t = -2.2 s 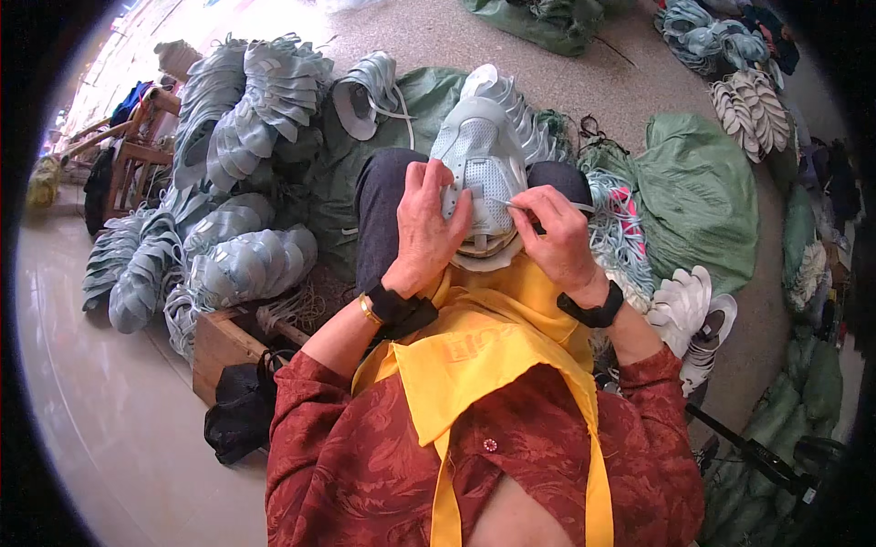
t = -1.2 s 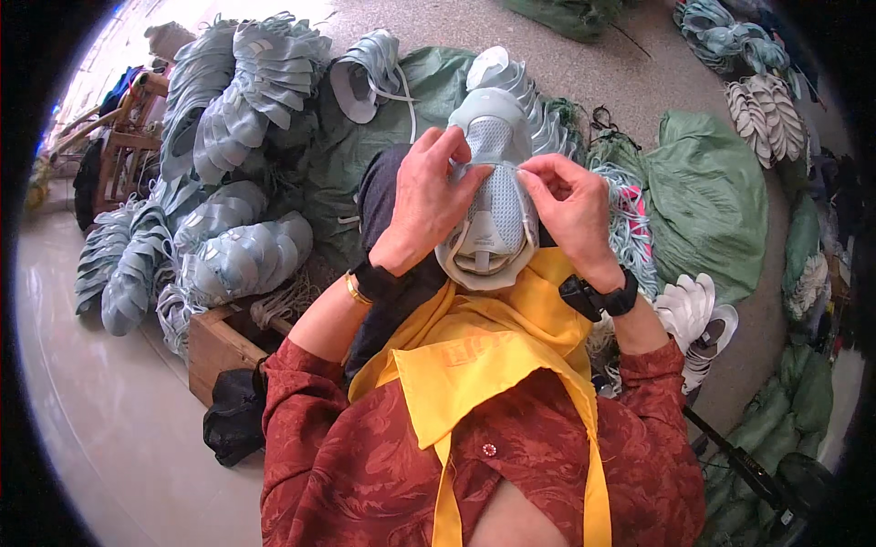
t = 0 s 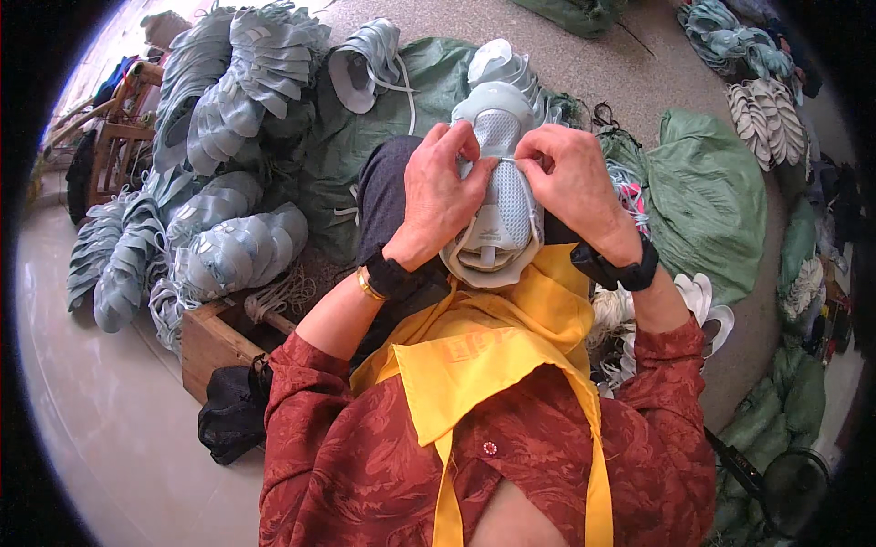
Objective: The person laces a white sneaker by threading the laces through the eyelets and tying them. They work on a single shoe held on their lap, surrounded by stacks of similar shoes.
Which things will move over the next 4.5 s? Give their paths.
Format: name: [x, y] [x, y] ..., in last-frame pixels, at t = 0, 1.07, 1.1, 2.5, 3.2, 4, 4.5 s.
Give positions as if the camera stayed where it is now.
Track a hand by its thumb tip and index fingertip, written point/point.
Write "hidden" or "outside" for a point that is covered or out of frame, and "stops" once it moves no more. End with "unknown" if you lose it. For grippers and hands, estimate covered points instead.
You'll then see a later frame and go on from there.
left hand: [491, 161]/[471, 155] [480, 168]/[470, 157] [479, 168]/[469, 157] [431, 170]/[432, 147] [405, 174]/[398, 162] [356, 179]/[354, 180] [377, 176]/[373, 178]
right hand: [522, 154]/[526, 156] [509, 161]/[518, 156] [510, 162]/[518, 156] [549, 178]/[546, 166] [585, 186]/[584, 173] [618, 206]/[615, 198] [626, 208]/[622, 200]

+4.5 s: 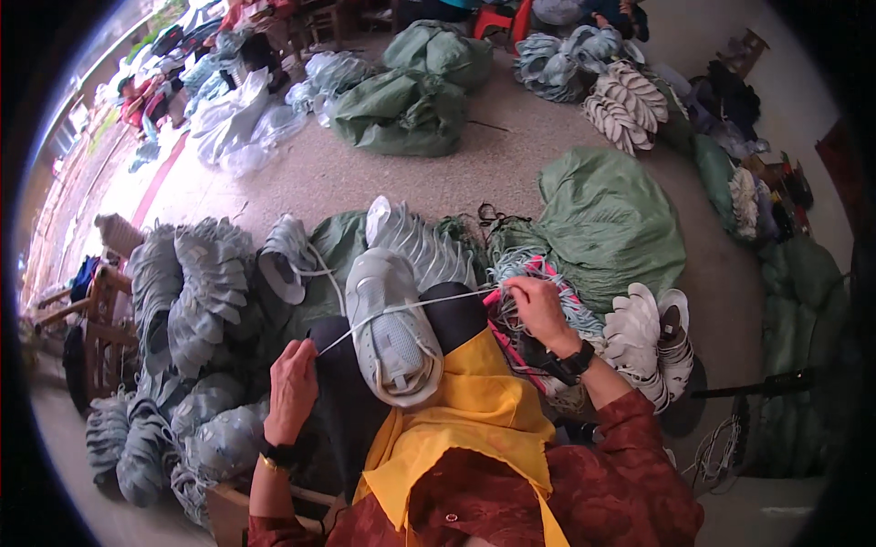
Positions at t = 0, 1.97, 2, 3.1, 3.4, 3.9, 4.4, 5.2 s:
left hand: [313, 354]/[311, 356] [133, 436]/[130, 437] [132, 433]/[129, 433] [340, 389]/[336, 394] [347, 341]/[341, 343] [353, 327]/[348, 328] [362, 318]/[358, 321] [365, 319]/[356, 320]
right hand: [514, 287]/[508, 282] [651, 263]/[644, 258] [655, 265]/[648, 260] [448, 321]/[444, 316] [414, 290]/[408, 282] [404, 298]/[399, 291] stops

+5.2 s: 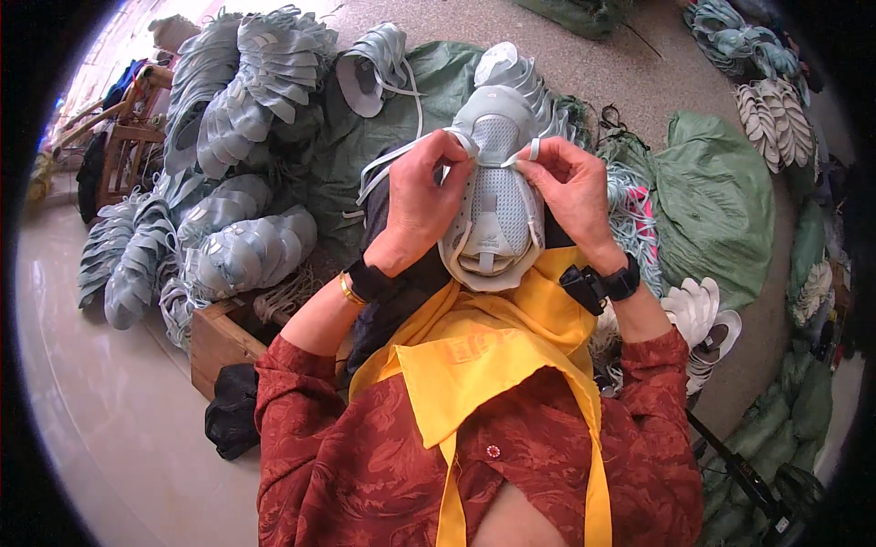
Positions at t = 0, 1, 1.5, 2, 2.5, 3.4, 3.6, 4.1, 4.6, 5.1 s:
pale blue flat shoelace: [493, 164] [492, 164] [493, 165] [496, 168] [505, 172] [501, 172] [499, 170] [489, 170] [402, 148] [397, 150]
left hand: [467, 163]/[457, 159] [467, 168]/[454, 163] [469, 161]/[454, 160] [503, 179]/[468, 156] [502, 181]/[480, 144] [501, 181]/[480, 152] [475, 196]/[477, 161] [471, 186]/[473, 163] [470, 185]/[474, 168] [472, 171]/[468, 155]
right hand: [519, 164]/[522, 158] [515, 162]/[518, 156] [519, 170]/[531, 154] [529, 197]/[524, 162] [537, 172]/[529, 164] [526, 175]/[523, 172] [525, 174]/[523, 172] [501, 197]/[507, 193] [482, 174]/[487, 173] [481, 170]/[488, 169]

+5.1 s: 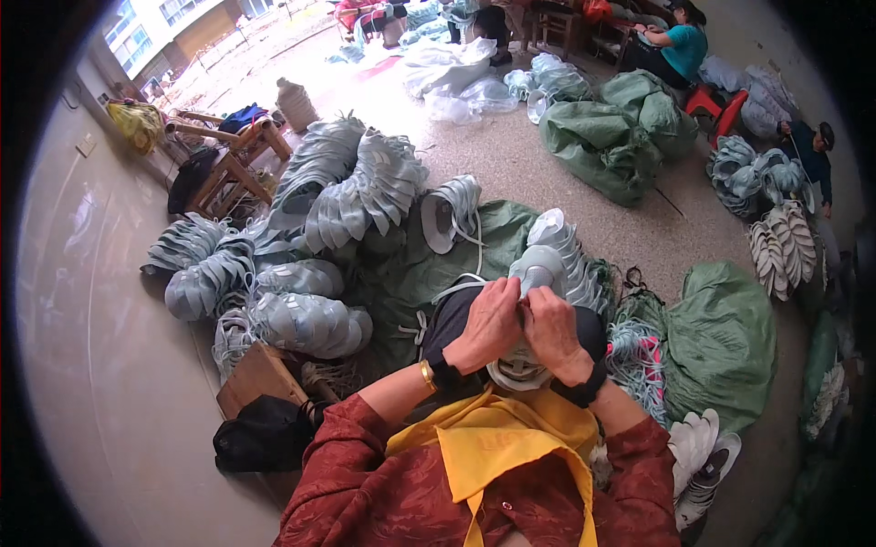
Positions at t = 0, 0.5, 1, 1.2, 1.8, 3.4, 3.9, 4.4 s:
pale blue-white sneaker upper: [527, 315] [535, 320] [543, 335] [543, 335] [543, 335] [527, 324] stops
pale blue flat shoelace: [468, 280] [572, 312] [592, 283] [594, 264] [565, 309] [609, 262] [613, 261] [626, 250]
left hand: [517, 305]/[516, 293] [537, 312]/[536, 296] [577, 278]/[573, 279] [588, 273]/[586, 274] [580, 276]/[575, 278] [524, 266]/[522, 264] [533, 279]/[531, 275] [547, 302]/[549, 292]
right hand: [523, 306]/[528, 306] [606, 314]/[611, 316] [608, 266]/[606, 254] [603, 250]/[597, 244] [583, 267]/[580, 264] unknown

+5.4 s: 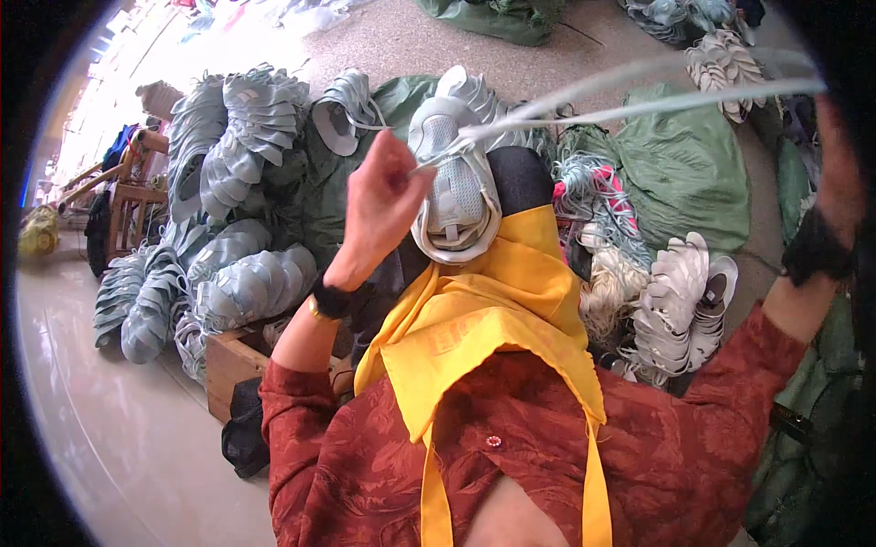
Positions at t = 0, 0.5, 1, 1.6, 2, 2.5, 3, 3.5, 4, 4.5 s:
pale blue flat shoelace: [527, 122] [405, 186] [414, 180] [445, 164] [449, 161] [448, 162] [443, 165] stops
left hand: [431, 171]/[408, 168] [272, 228]/[269, 239] [235, 232]/[234, 249] [396, 167]/[389, 171] [431, 161]/[424, 165] [432, 159]/[426, 168] [426, 160]/[423, 167] [429, 179]/[409, 179] [414, 173]/[400, 174] [394, 205]/[380, 207]

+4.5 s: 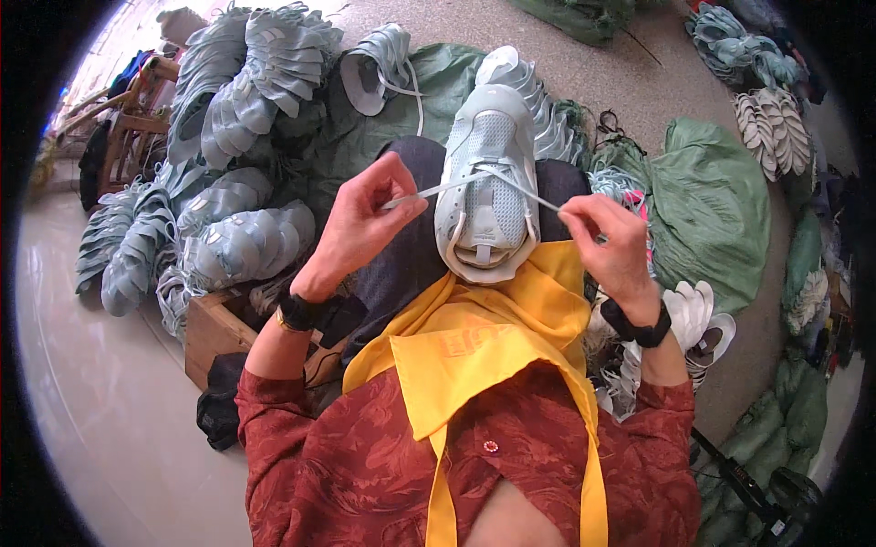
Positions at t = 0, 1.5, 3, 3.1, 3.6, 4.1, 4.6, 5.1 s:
left hand: [424, 203]/[408, 202] [152, 231]/[151, 236] [429, 198]/[418, 200] [431, 193]/[419, 195] [438, 181]/[428, 184] [449, 164]/[440, 166] [452, 171]/[449, 167] [457, 168]/[447, 164]
right hand: [568, 213]/[574, 209] [716, 275]/[714, 269] [542, 164]/[535, 155] [540, 159]/[531, 151] [534, 167]/[536, 162] [523, 171]/[529, 165] stops

